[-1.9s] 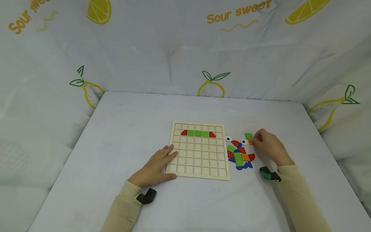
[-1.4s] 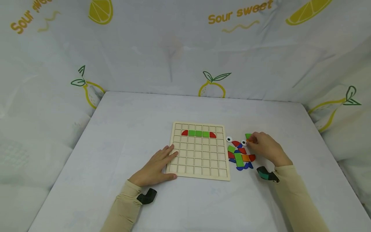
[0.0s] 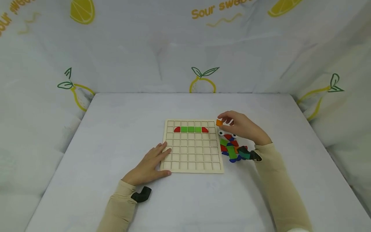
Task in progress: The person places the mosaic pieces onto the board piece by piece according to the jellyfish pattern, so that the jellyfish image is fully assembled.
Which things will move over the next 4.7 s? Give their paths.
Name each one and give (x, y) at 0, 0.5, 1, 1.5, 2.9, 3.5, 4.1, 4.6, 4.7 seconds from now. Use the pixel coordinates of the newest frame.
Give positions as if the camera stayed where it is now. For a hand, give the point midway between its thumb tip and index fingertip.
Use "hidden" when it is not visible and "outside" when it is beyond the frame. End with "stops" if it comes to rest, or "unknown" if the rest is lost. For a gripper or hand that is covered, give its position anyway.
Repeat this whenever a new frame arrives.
orange square tile: (219, 123) (209, 129) (205, 134) stops
red quarter-circle tile: (228, 137) (228, 137) (228, 137) (228, 137) (228, 137) (227, 135) (230, 130) (225, 124) (224, 124)
right hand: (224, 124) (213, 132) (211, 139) (210, 139) (227, 130) (232, 135) (233, 132) (229, 125) (228, 124)

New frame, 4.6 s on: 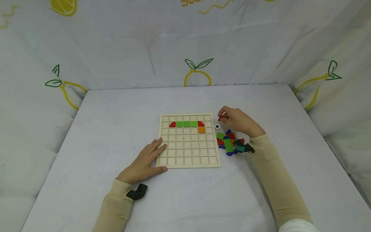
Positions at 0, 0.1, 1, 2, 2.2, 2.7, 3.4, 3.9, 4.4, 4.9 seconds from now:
red quarter-circle tile: (221, 118) (220, 118) (206, 130) (200, 137) stops
white round eye tile: (218, 126) (218, 126) (218, 126) (218, 126) (218, 126) (218, 126) (218, 126) (218, 126) (218, 126) (206, 122)
right hand: (225, 118) (224, 118) (212, 130) (207, 136) (203, 138) (204, 138) (218, 121) (221, 125) (222, 127) (209, 124)

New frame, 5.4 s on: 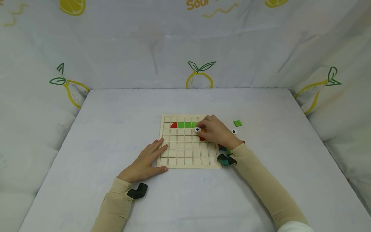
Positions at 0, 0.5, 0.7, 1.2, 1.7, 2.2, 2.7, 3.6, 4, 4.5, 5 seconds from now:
white round eye tile: (234, 131) (234, 131) (234, 131) (234, 131) (234, 131) (234, 131) (234, 131) (217, 125) (205, 121) (187, 122) (180, 128)
right hand: (201, 132) (199, 132) (199, 133) (200, 132) (201, 130) (221, 122) (239, 131) (219, 126) (207, 123) (189, 124) (182, 130)

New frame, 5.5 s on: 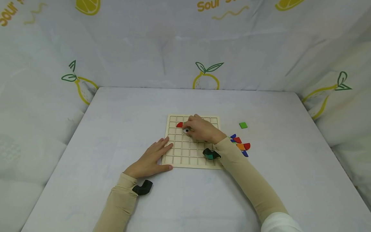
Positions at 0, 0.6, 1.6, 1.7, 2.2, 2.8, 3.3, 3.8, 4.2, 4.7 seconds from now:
green square tile: (227, 139) (227, 139) (227, 139) (227, 139) (227, 139) (227, 139) (227, 139) (227, 139) (226, 138) (226, 126)
right hand: (188, 132) (188, 132) (189, 131) (189, 131) (196, 118) (218, 113) (233, 121) (235, 126) (232, 128) (233, 124)

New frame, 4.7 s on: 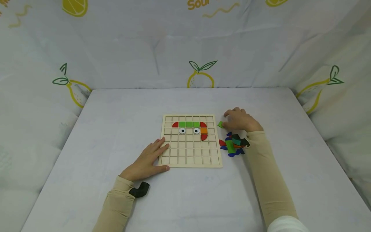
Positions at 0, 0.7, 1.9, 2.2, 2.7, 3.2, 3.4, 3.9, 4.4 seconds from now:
green square tile: (221, 124) (221, 122) (197, 134) (197, 136) stops
right hand: (228, 122) (223, 123) (200, 135) (200, 138) (199, 139) (199, 139) (201, 135) (227, 118) (244, 122)

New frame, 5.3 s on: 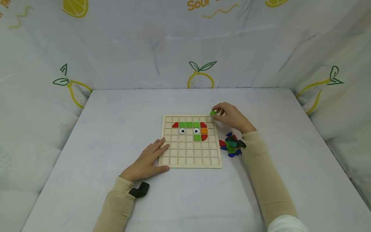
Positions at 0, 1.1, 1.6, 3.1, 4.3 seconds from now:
green square tile: (213, 113) (189, 133) (189, 137) stops
right hand: (217, 115) (192, 137) (192, 139) (198, 127) (232, 143)

